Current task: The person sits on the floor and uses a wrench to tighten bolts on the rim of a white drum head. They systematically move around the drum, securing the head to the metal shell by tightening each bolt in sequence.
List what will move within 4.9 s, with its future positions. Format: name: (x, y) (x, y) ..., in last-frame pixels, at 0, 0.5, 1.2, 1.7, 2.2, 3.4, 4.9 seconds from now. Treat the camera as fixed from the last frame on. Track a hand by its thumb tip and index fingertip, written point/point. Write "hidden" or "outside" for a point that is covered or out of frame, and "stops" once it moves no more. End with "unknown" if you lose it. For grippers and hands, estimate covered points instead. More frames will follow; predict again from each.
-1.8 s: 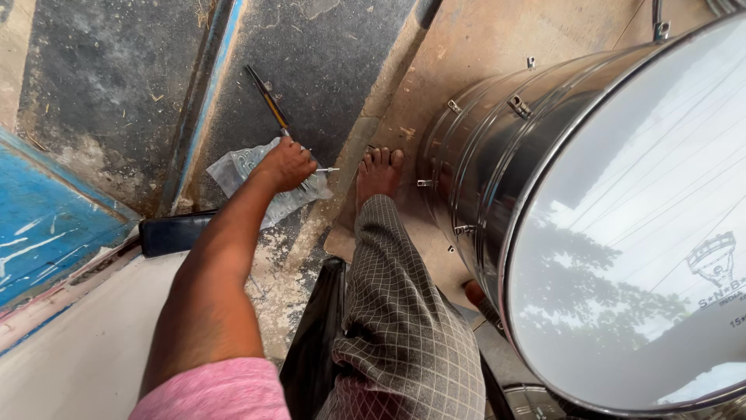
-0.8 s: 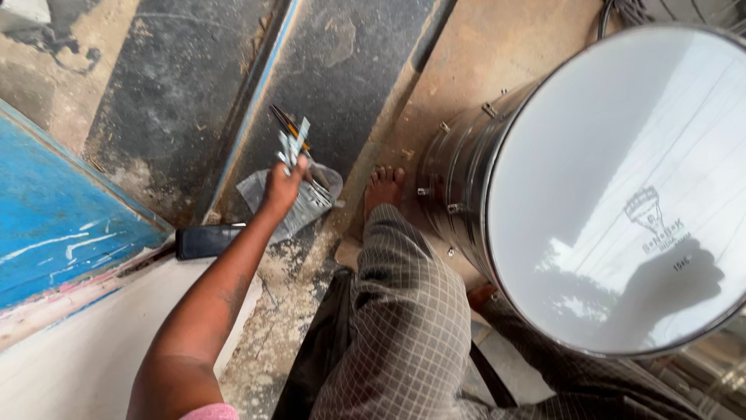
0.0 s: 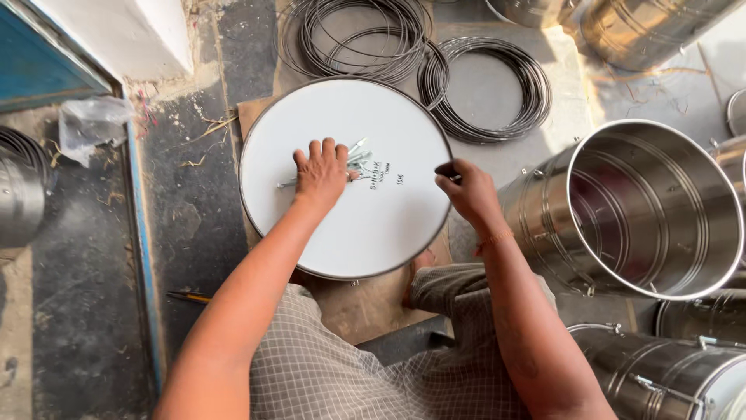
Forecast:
silver hook bolt: hidden (330, 180) (339, 219) (315, 170) (312, 173) (309, 176) (430, 177)
left hand: (355, 176)/(339, 158) (347, 162)/(348, 155) (346, 210)/(345, 220) (340, 181)/(334, 180) (332, 178)/(329, 178) (330, 190)/(324, 187) (397, 172)/(394, 160)
right hand: (438, 180)/(441, 173) (374, 211)/(374, 192) (367, 198)/(351, 191) (359, 215)/(352, 193) (358, 209)/(353, 195) (352, 209)/(360, 201) (437, 182)/(438, 175)

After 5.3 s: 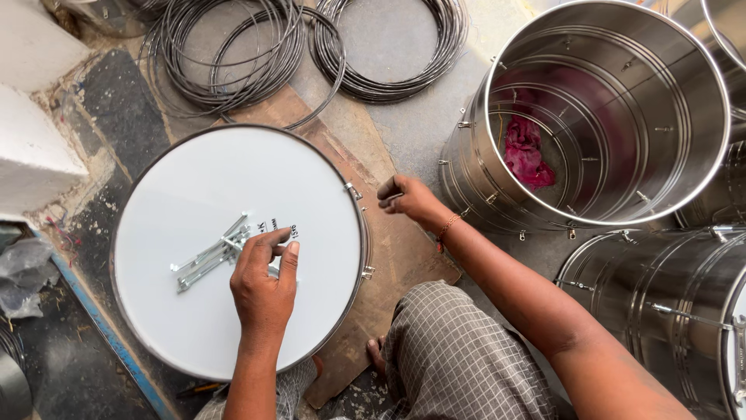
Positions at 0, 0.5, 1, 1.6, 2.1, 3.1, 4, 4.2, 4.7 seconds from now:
silver hook bolt: (352, 191) (357, 192) (363, 192) (363, 194) (360, 195) (362, 192) (376, 178) (376, 178) (367, 173)
left hand: (295, 245)/(287, 235) (372, 156)/(352, 134) (368, 165)/(360, 147) (366, 168)/(360, 152) (365, 169)/(362, 152) (362, 170)/(358, 155) (187, 306)/(195, 301) (194, 294)/(206, 288) (188, 292)/(196, 289)
right hand: (386, 203)/(381, 197) (374, 203)/(373, 197) (370, 198)/(373, 183) (370, 196)/(364, 171) (369, 215)/(364, 168) (368, 205)/(369, 189) (385, 289)/(389, 292) (373, 286)/(379, 283) (381, 279)/(384, 279)

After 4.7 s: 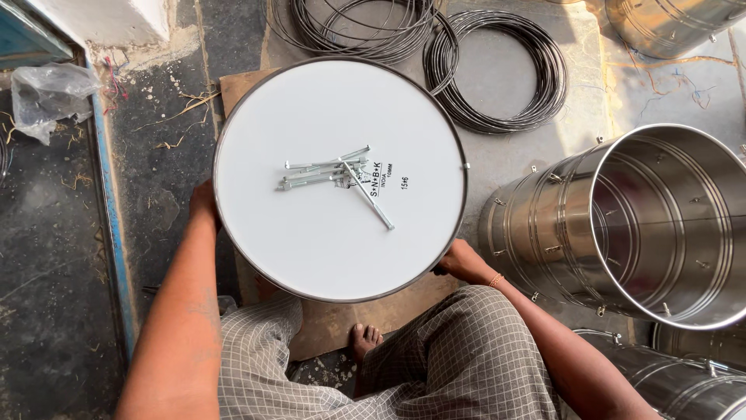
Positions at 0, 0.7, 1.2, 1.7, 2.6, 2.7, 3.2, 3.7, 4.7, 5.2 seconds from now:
silver hook bolt: (465, 166) (412, 75) stops
silver hook bolt: (367, 195) (367, 195) (368, 171) (325, 151) (326, 149) (327, 150) (341, 158) (338, 159) (335, 154) (337, 151)
left hand: (240, 183)/(244, 185) (155, 190)/(146, 189) (374, 181)/(372, 167) (331, 145)/(334, 144) (332, 144)/(334, 145) (333, 144)/(336, 144) (356, 151)/(354, 151) (358, 156)/(356, 152) (358, 147)/(353, 145) (359, 142)/(354, 141)
right hand: (432, 259)/(431, 260) (430, 146)/(430, 135) (378, 178)/(381, 163) (380, 203)/(365, 172) (384, 198)/(371, 177) (381, 199)/(368, 179) (359, 201)/(371, 183) (362, 207)/(371, 186) (371, 201)/(377, 184) (372, 203)/(382, 189)

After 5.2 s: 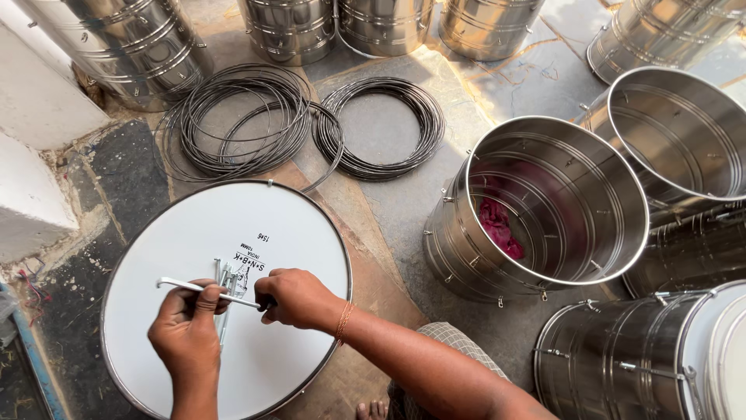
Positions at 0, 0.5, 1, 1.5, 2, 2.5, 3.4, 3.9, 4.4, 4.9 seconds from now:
silver hook bolt: (210, 293) (257, 292) (347, 199) (329, 218) (322, 229) (321, 237) (329, 238) (327, 245) stops
left hand: (212, 285)/(210, 284) (262, 290)/(252, 297) (257, 262)/(241, 250) (250, 262)/(234, 252) (248, 272)/(233, 261) (282, 261)/(274, 250) (347, 198)/(333, 203) (348, 203)/(335, 203) (343, 209)/(329, 211) (342, 206)/(327, 208)
right hand: (262, 323)/(266, 304) (254, 292)/(255, 278) (346, 192)/(354, 187) (329, 212)/(335, 207) (324, 230)/(325, 223) (354, 243)/(353, 241) (338, 243)/(339, 225) (337, 254)/(336, 224) (339, 250)/(331, 221) (340, 249)/(334, 237)

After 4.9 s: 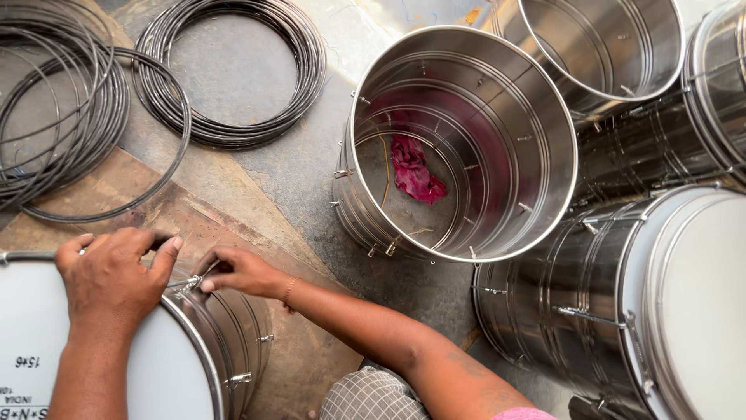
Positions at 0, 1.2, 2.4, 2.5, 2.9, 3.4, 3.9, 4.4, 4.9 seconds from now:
silver hook bolt: (185, 283) (185, 276) (137, 297) stops
left hand: (170, 242)/(152, 248) (158, 238)/(150, 248) outside outside outside outside outside outside outside
right hand: (204, 283)/(195, 268) (194, 285)/(191, 273) (155, 287)/(148, 278) (117, 340)/(108, 332) outside outside outside outside outside

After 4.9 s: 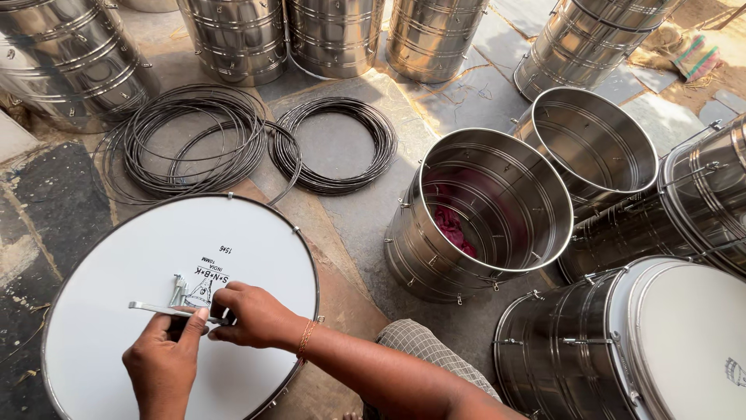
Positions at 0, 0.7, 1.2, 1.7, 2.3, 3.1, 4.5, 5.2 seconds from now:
silver hook bolt: (230, 196) (230, 196) (230, 196) (230, 196) (230, 196) (230, 196) (230, 196) (199, 199)
silver hook bolt: (296, 229) (296, 229) (296, 229) (296, 229) (296, 229) (296, 229) (296, 229) (272, 230)
silver hook bolt: (175, 312) (160, 313) (172, 315) (170, 313) (218, 322) (319, 282) (315, 317) (312, 307)
left hand: (203, 313)/(195, 315) (194, 312)/(186, 318) (201, 315)/(192, 320) (202, 313)/(194, 323) (226, 321)/(207, 328) (223, 306)/(211, 307) outside outside
right hand: (212, 338)/(220, 318) (207, 341)/(216, 320) (214, 351)/(220, 324) (210, 352)/(220, 326) (226, 313)/(217, 297) (322, 294)/(324, 281) (323, 340)/(325, 325) (316, 321)/(313, 316)

